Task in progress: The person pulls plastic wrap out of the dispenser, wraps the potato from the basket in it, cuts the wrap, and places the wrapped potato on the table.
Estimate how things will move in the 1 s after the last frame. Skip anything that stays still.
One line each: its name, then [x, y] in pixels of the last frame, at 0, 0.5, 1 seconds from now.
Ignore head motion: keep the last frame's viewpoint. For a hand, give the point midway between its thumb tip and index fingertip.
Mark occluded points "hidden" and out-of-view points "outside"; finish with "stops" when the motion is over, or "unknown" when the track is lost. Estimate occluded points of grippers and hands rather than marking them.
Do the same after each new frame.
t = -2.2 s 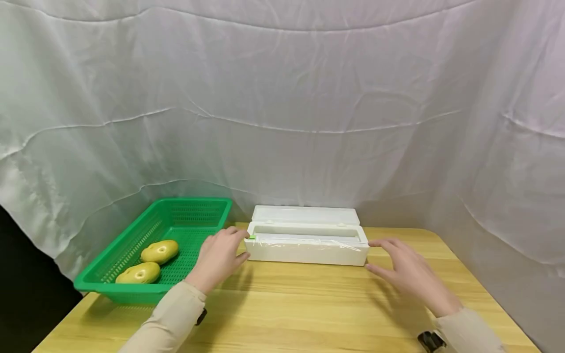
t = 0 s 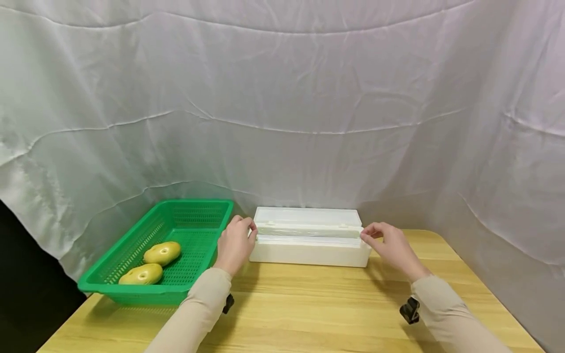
left hand: [258, 232] [258, 222] [258, 214]
right hand: [363, 236] [362, 225] [361, 218]

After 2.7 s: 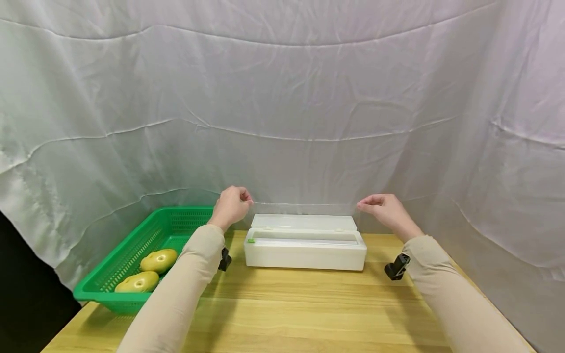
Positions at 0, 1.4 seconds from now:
left hand: [253, 203] [251, 190]
right hand: [359, 206] [361, 192]

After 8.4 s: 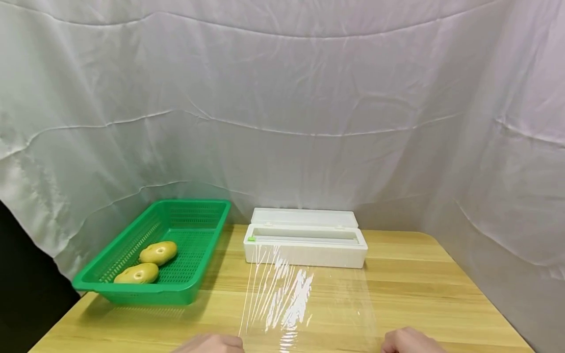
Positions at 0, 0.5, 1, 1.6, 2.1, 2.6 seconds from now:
left hand: outside outside [235, 319] [202, 268] [188, 239] [173, 229]

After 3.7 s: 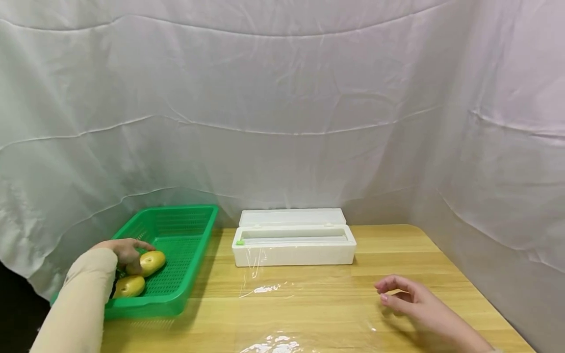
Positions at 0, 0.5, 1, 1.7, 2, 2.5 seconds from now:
yellow potato: [147, 263] [150, 263] [155, 261] [172, 245] [179, 234] [194, 230]
left hand: [151, 261] [158, 258] [164, 256] [178, 244] [186, 233] [201, 230]

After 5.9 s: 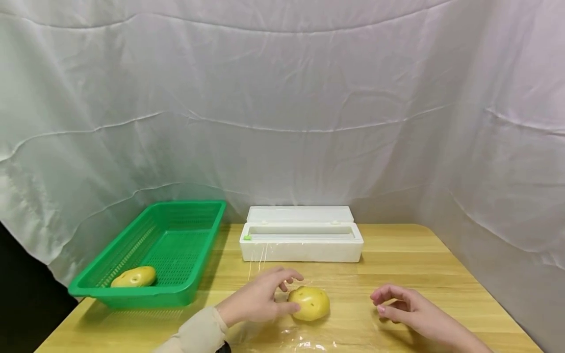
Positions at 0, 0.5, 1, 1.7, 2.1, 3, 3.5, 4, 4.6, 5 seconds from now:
left hand: [304, 295] [258, 348] [243, 352] outside [245, 352] [246, 344] unknown
right hand: [377, 302] [380, 334] outside outside [390, 348] [386, 348] [382, 346] [380, 334] [379, 304] [376, 299]

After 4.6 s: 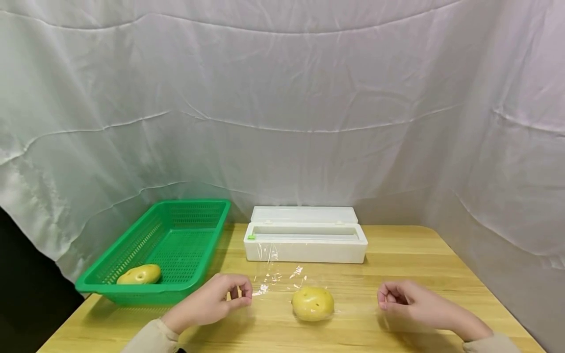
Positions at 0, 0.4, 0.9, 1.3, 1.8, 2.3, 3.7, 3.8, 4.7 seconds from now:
left hand: [251, 303] [252, 299] [252, 304] [250, 297] [251, 296] [251, 295] [305, 317] [305, 316] [302, 299]
right hand: [384, 306] [380, 301] [372, 306] [374, 305] [369, 296] [318, 300] [316, 296] [317, 297] [319, 301]

